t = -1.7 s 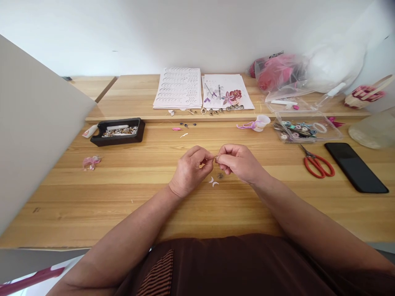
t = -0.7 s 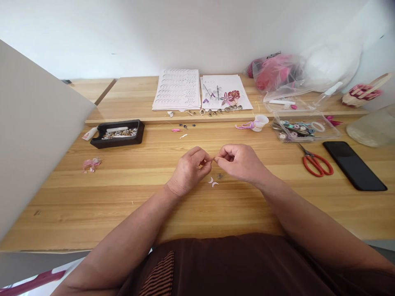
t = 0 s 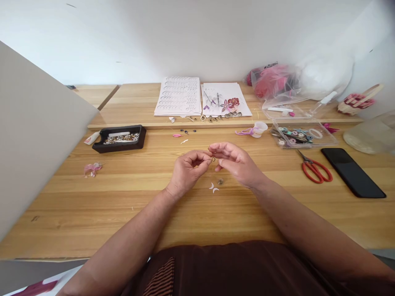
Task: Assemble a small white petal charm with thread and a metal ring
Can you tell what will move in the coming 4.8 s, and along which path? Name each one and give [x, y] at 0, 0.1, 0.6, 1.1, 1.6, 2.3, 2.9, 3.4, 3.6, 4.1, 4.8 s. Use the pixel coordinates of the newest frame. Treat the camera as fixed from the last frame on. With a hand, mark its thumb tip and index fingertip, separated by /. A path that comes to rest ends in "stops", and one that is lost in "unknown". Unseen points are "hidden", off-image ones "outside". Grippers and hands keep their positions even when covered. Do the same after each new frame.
small metal ring: [214, 160] [213, 158] [206, 152] [209, 156] [216, 164] [209, 155] [210, 155] [221, 167] [212, 155] [218, 166] [209, 155]
left hand: [211, 160]/[211, 162] [211, 160]/[210, 162] [205, 154]/[204, 157] [207, 157]/[206, 160] [212, 164]/[210, 166] [207, 156]/[205, 158] [206, 157]/[205, 159] [216, 167]/[215, 171] [207, 157]/[207, 160] [213, 166]/[214, 170] [205, 157]/[205, 160]
right hand: [217, 162]/[212, 149] [213, 165]/[209, 150] [210, 164]/[215, 170] [220, 154]/[219, 157] [221, 154]/[220, 159] [216, 163]/[213, 166] [213, 164]/[211, 169] [216, 156]/[217, 161] [210, 164]/[214, 171] [214, 159]/[218, 165] [208, 170]/[214, 176]

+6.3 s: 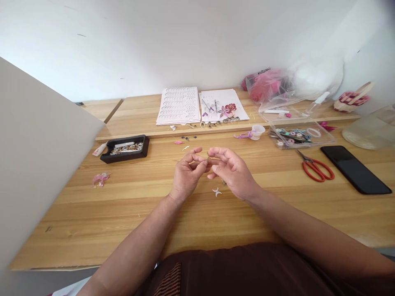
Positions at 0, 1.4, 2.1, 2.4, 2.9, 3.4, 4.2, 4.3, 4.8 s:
small metal ring: [209, 160] [212, 160] [211, 160] [209, 159] [212, 162] [210, 160] [219, 173] [214, 165] [212, 164]
thin gold thread: [209, 163] [210, 163] [209, 164] [208, 166] [211, 167] [210, 169] [217, 169] [214, 168] [210, 166]
left hand: [210, 161]/[206, 164] [209, 163]/[209, 163] [207, 163]/[208, 164] [205, 162]/[205, 164] [209, 163]/[207, 166] [207, 163]/[204, 166] [213, 175]/[212, 175] [211, 168]/[208, 169] [210, 165]/[205, 168]
right hand: [212, 167]/[213, 153] [210, 161]/[214, 165] [210, 162]/[214, 165] [208, 169]/[213, 174] [210, 167]/[216, 170] [210, 170]/[215, 175] [216, 161]/[217, 165] [214, 164]/[216, 168] [213, 165]/[215, 168]

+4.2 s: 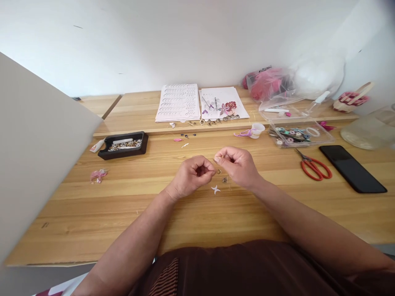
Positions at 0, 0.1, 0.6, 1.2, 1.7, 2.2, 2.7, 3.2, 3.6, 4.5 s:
small metal ring: [218, 171] [214, 163] [211, 162] [207, 155] [208, 155] [210, 158] [212, 161] stops
thin gold thread: [217, 167] [214, 165] [210, 164] [206, 164] [205, 165] [207, 159] [210, 162] stops
left hand: [213, 173]/[211, 173] [210, 165]/[207, 167] [209, 162]/[204, 165] [204, 157]/[203, 158] [207, 156]/[202, 157] [207, 158]/[205, 160] [208, 162]/[209, 164] [207, 160]/[206, 160] [207, 161]/[209, 159] [206, 162]/[208, 165]
right hand: [216, 159]/[217, 163] [213, 161]/[215, 165] [212, 163]/[214, 166] [206, 172]/[213, 174] [205, 173]/[213, 179] [208, 166]/[209, 163] [210, 162]/[213, 165] [213, 157]/[217, 161] [212, 158]/[215, 162] [215, 160]/[216, 163]

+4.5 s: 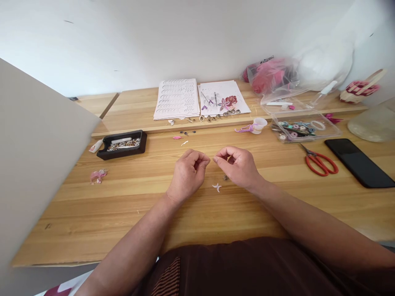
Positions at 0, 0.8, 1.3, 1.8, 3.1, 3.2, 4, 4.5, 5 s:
thin gold thread: [211, 159] [211, 159] [212, 160] [212, 164] [218, 166] stops
left hand: [206, 160]/[208, 163] [208, 160]/[207, 161] [205, 160]/[207, 163] [207, 163]/[209, 166] [218, 167]/[212, 170] [218, 167]/[212, 170] [217, 165]/[211, 169] [217, 169]/[216, 172] [216, 165]/[211, 169]
right hand: [215, 158]/[216, 161] [213, 159]/[217, 162] [214, 160]/[216, 164] [217, 165]/[217, 171] [219, 165]/[224, 167] [219, 166]/[224, 168] [221, 162]/[224, 167] stops

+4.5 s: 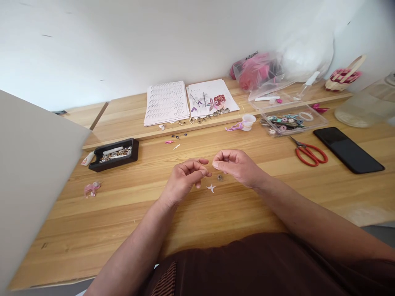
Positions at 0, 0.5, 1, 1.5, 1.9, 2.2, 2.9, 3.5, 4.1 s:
left hand: [208, 170]/[207, 174] [206, 167]/[203, 171] [206, 164]/[204, 172] [210, 169]/[208, 172] [210, 165]/[211, 173] [211, 164]/[207, 164] stops

